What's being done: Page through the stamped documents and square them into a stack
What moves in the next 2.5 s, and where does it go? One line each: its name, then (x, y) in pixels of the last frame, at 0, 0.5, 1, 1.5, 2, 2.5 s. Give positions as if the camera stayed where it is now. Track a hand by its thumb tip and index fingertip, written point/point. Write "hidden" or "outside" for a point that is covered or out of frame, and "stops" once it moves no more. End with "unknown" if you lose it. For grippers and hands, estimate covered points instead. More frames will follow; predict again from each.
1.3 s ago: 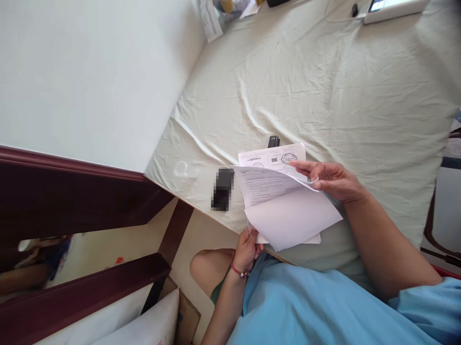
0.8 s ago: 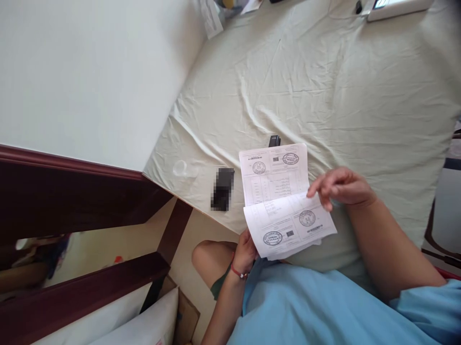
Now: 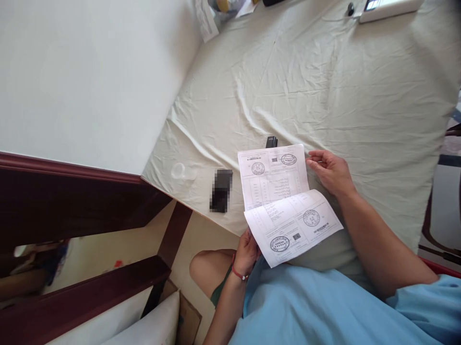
right hand: (306, 162)/(306, 155) (303, 165)/(306, 168) (305, 162)/(305, 164) (302, 165)/(305, 170) (301, 166)/(303, 167) (305, 163)/(307, 162)

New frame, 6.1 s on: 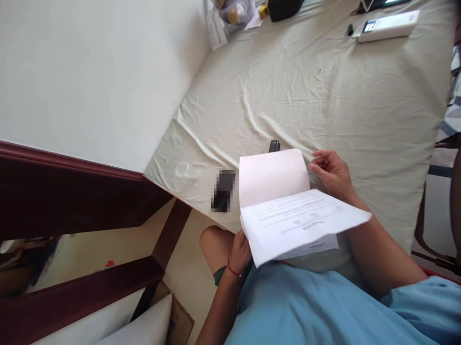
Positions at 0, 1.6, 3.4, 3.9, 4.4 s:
right hand: (308, 166)/(311, 159) (299, 180)/(296, 179) (301, 189)/(308, 194) (304, 174)/(304, 175) (332, 149)/(321, 152)

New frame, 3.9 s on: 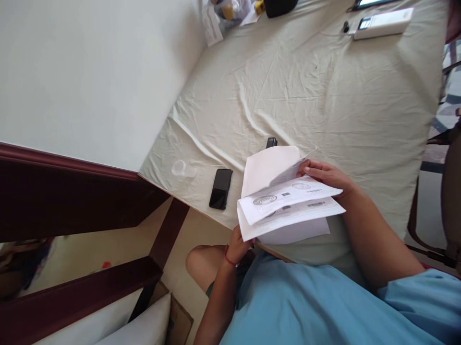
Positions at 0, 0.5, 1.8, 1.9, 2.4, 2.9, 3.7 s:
stamped white paper documents: (281, 197) (279, 198) (278, 203) (278, 198) (279, 195) (256, 183) (283, 189)
left hand: (256, 223)/(251, 233) (252, 222)/(252, 232) (256, 225)/(253, 229) (254, 222)/(253, 231) (252, 221)/(252, 235) (242, 218)/(235, 234) (263, 224)/(263, 229)
right hand: (301, 170)/(301, 172) (329, 145)/(317, 149) (344, 225)/(324, 225) (319, 194)/(300, 191) (305, 164)/(310, 143) (315, 153)/(317, 151) (298, 172)/(295, 167)

